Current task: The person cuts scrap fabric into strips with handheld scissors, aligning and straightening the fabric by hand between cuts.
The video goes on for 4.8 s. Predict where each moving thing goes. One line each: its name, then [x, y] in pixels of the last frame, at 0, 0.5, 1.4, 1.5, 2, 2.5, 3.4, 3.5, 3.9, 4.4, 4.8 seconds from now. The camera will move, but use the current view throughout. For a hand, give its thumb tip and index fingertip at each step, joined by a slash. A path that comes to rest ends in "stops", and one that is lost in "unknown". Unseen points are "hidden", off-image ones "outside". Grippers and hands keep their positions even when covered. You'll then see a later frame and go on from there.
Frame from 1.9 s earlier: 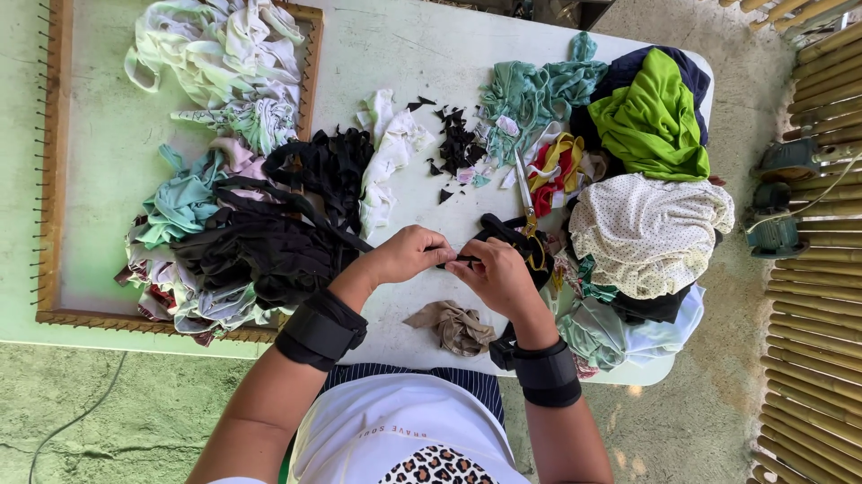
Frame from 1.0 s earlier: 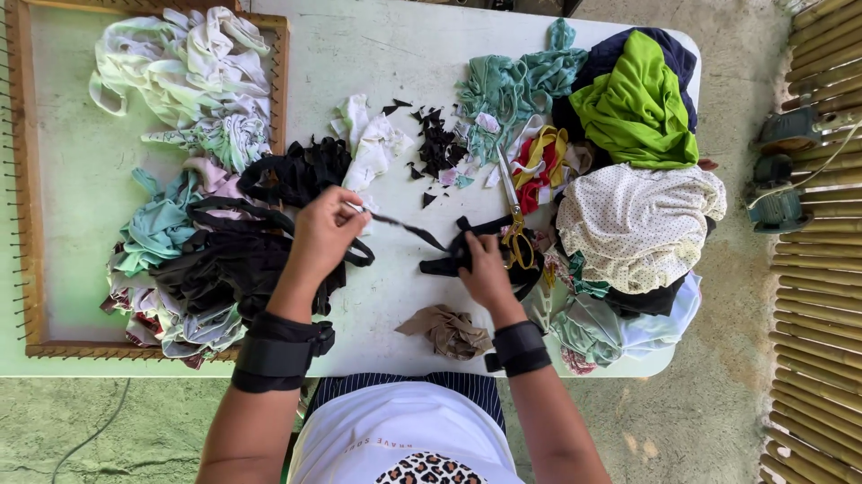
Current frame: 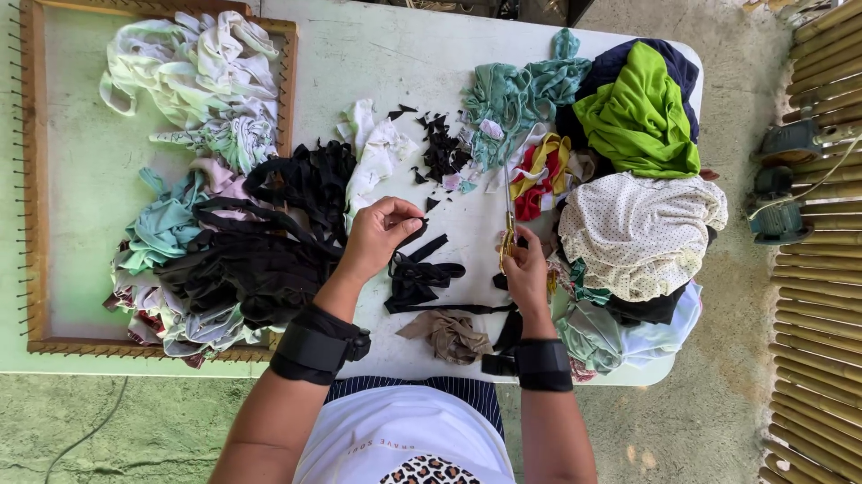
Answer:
gold-handled scissors: [510, 215] [458, 183] [441, 230] [442, 230] [442, 228] [469, 216] [471, 205] [460, 224] [442, 228] [447, 230] [497, 215]
long black fabric strip: [415, 233] [431, 248] [418, 232] [418, 233] [419, 231] [412, 235] [420, 216] [419, 214] [413, 232] [413, 234] [398, 238]
left hand: [419, 224]/[419, 217] [438, 235]/[438, 233] [427, 213]/[426, 208] [425, 213]/[425, 208] [428, 212]/[428, 207] [414, 208]/[413, 209] [426, 214]/[427, 212] [426, 208]/[427, 206] [430, 210]/[429, 207] [429, 206]/[426, 204] [407, 222]/[392, 202]
right hand: [502, 255]/[517, 229] [449, 238]/[467, 197] [443, 290]/[452, 239] [443, 291]/[451, 239] [449, 284]/[452, 243] [461, 264]/[469, 232] [454, 246]/[475, 208] [448, 270]/[462, 228] [438, 285]/[452, 242] [443, 277]/[453, 244] [483, 253]/[505, 222]

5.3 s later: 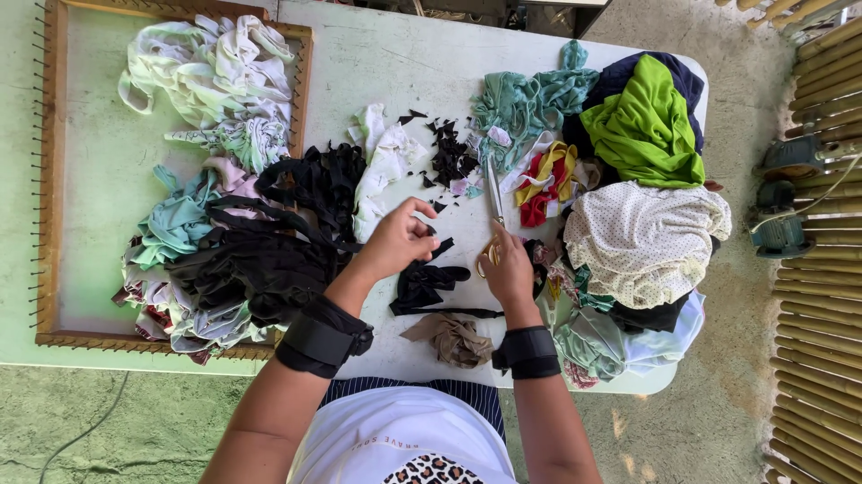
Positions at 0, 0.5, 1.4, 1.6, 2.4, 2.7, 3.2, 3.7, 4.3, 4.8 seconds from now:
long black fabric strip: [424, 235] [388, 202] [429, 231] [407, 228] [434, 262] [427, 251] [406, 252] [419, 251] [429, 250] [432, 242]
left hand: [438, 242]/[433, 221] [267, 139]/[260, 131] [419, 240]/[415, 231] [327, 210]/[319, 204] [434, 253]/[441, 246] [419, 259]/[413, 255] [407, 258]/[409, 251] [409, 250]/[404, 249] [421, 255]/[421, 258] [432, 248]/[432, 241]
right hand: [480, 259]/[495, 222] [475, 256]/[474, 254] [459, 239]/[455, 241] [483, 245]/[484, 250] [421, 270]/[422, 260] [468, 253]/[466, 245] [441, 253]/[416, 242] [454, 242]/[444, 241] [448, 248]/[446, 247] [473, 245]/[475, 240]

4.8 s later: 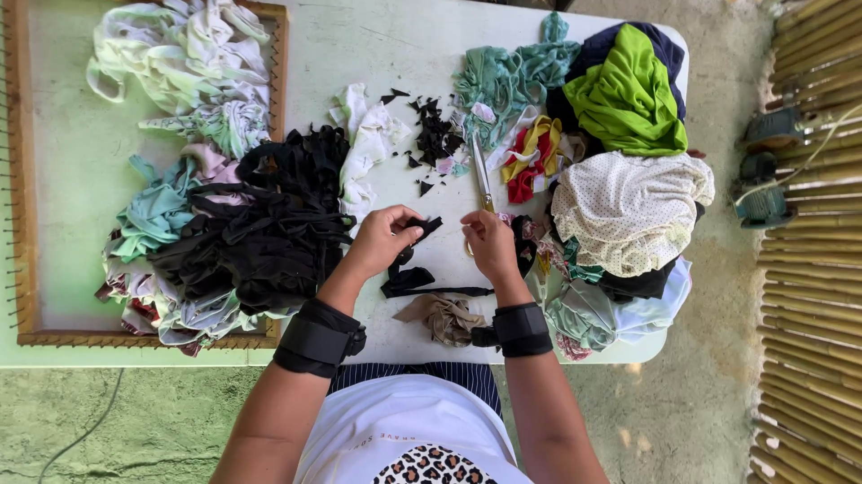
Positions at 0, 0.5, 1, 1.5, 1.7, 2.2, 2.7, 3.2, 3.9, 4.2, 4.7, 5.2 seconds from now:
gold-handled scissors: [486, 199] [490, 197] [479, 207] [451, 198] [451, 195] [465, 188] [472, 147] [469, 148] [469, 153] [469, 187] [454, 202] [433, 214]
long black fabric strip: [420, 227] [412, 217] [419, 197] [430, 196] [432, 195] [428, 196] [433, 222] [434, 227] [438, 224] [425, 216] [386, 229] [368, 234]
black fabric strip: [523, 250] [523, 250] [523, 250] [523, 250] [523, 250] [523, 250] [523, 250] [523, 250] [523, 250] [523, 250] [523, 250] [489, 225]
left hand: [420, 233]/[420, 226] [416, 201]/[412, 198] [419, 177]/[419, 178] [429, 176]/[428, 178] [431, 174]/[431, 176] [429, 182]/[431, 175] [435, 214]/[435, 210] [437, 217]/[440, 218] [438, 218]/[437, 221] [429, 214]/[429, 219] [376, 193]/[383, 196] [369, 198]/[371, 209]
right hand: [462, 229]/[463, 224] [480, 241]/[490, 219] [463, 255]/[483, 221] [432, 261]/[454, 214] [434, 257]/[455, 214] [447, 241]/[462, 207] [447, 213]/[466, 170] [447, 216]/[467, 171] [449, 219]/[472, 182] [456, 242]/[482, 210] [457, 255]/[471, 220] [490, 236]/[489, 226]

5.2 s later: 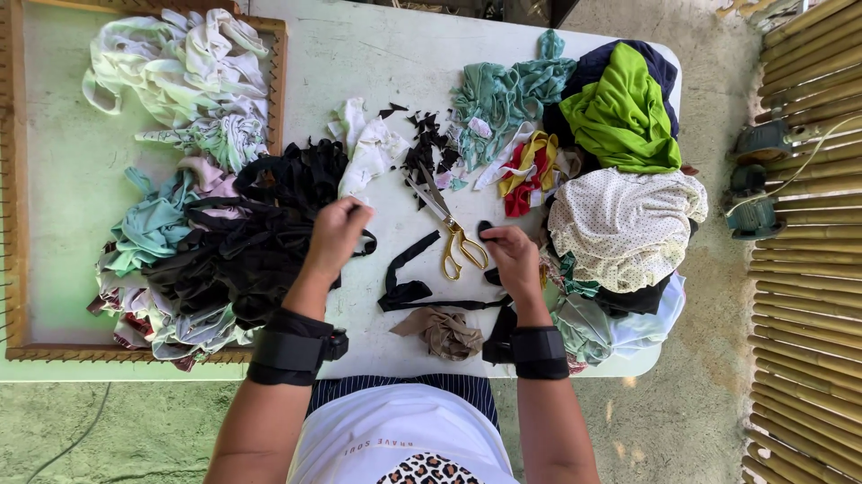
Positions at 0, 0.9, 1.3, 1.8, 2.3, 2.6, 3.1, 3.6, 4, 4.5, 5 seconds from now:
gold-handled scissors: [448, 223] [448, 223] [448, 223] [448, 223] [448, 223] [448, 223] [433, 218] [443, 218] [393, 208] [401, 204] [415, 201]
long black fabric strip: [366, 242] [337, 247] [375, 224] [354, 225] [393, 237] [369, 254] [364, 247] [382, 241] [384, 206] stops
black fabric strip: [486, 233] [407, 233] [428, 267] [374, 260] [423, 255] [403, 243] [371, 242] [390, 215] [398, 223] [404, 224] [407, 220]
left hand: [368, 207]/[370, 217] [335, 208]/[336, 202] [399, 237]/[397, 228] [384, 234]/[382, 223] [423, 241]/[415, 237] [366, 214]/[365, 209] [371, 210]/[367, 207] [399, 195]/[391, 195] [407, 202]/[401, 200] [413, 206]/[408, 201] [413, 200]/[410, 198]
right hand: [488, 244]/[486, 234] [514, 241]/[512, 240] [478, 245]/[471, 237] [402, 232]/[389, 220] [437, 229]/[428, 241] [455, 264]/[450, 278] [461, 266]/[465, 246] [461, 273]/[473, 239] [429, 288]/[444, 232] [428, 283]/[442, 228] [430, 280]/[443, 230]

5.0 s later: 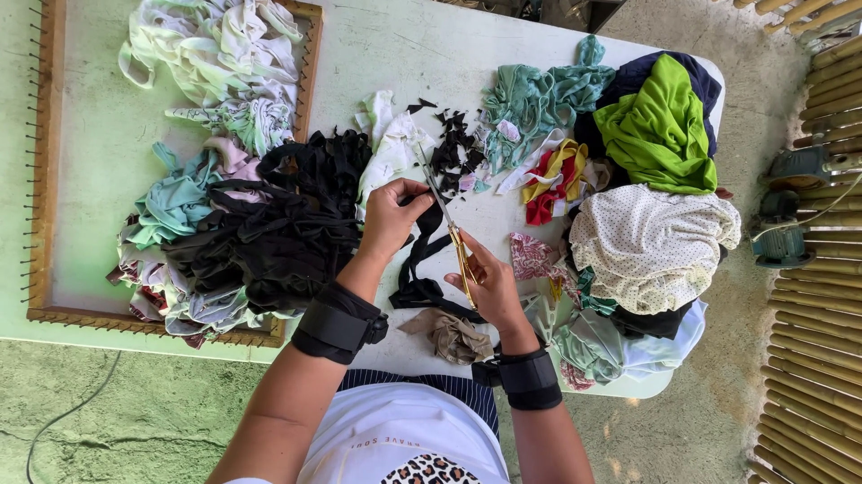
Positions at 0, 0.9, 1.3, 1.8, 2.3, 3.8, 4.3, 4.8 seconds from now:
gold-handled scissors: [451, 226] [500, 167] [487, 194] [461, 250] [463, 242] [513, 228] [499, 302] [499, 302]
long black fabric strip: [405, 202] [422, 217] [420, 214] [406, 200] [404, 202] [399, 203] [411, 214] [407, 225]
black fabric strip: [428, 223] [456, 222] [448, 225] [430, 222] [431, 221] [431, 225] [440, 210] [453, 217]
left hand: [433, 198]/[430, 195] [453, 220]/[447, 207] [450, 209]/[447, 204] [433, 199]/[433, 193] [430, 198]/[429, 195] [428, 197]/[428, 193] [434, 208]/[434, 211] [402, 187]/[422, 183]
right hand: [443, 281]/[461, 230] [463, 217]/[494, 176] [466, 230]/[496, 187] [452, 293]/[462, 234] [447, 289]/[463, 230] [496, 266]/[514, 229] [449, 218]/[447, 201] [455, 218]/[455, 217]

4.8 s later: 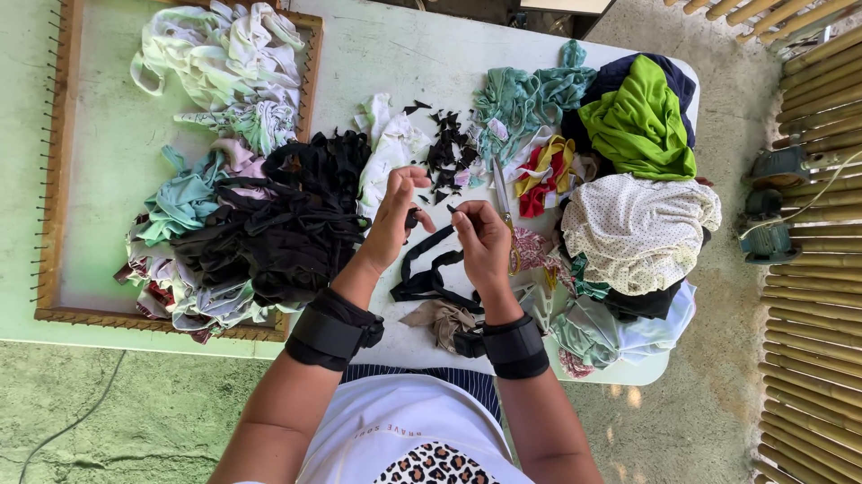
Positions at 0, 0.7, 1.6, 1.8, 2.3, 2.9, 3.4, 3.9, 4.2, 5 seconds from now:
long black fabric strip: [411, 219] [423, 227] [441, 223] [446, 222] [445, 224] [437, 223] [439, 221] [443, 220] [442, 220] [436, 217]
black fabric strip: [454, 212] [443, 218] [470, 231] [485, 229] [466, 248] [464, 242] [472, 241] [464, 232] [466, 227] [472, 227]
left hand: [406, 181]/[425, 180] [405, 191]/[430, 170] [441, 207]/[443, 216] [444, 212]/[449, 216] [447, 214]/[448, 222] [458, 228]/[456, 220] [463, 224]/[461, 218] [462, 222]/[464, 214] [457, 218]/[457, 214] [461, 226]/[458, 220]
right hand: [455, 213]/[456, 213] [449, 216]/[446, 213] [482, 207]/[480, 204] [505, 200]/[504, 196] [476, 224]/[477, 222] [470, 220]/[472, 219] [479, 214]/[478, 212] [471, 217]/[467, 217] [465, 219]/[463, 211] [479, 209]/[478, 209]

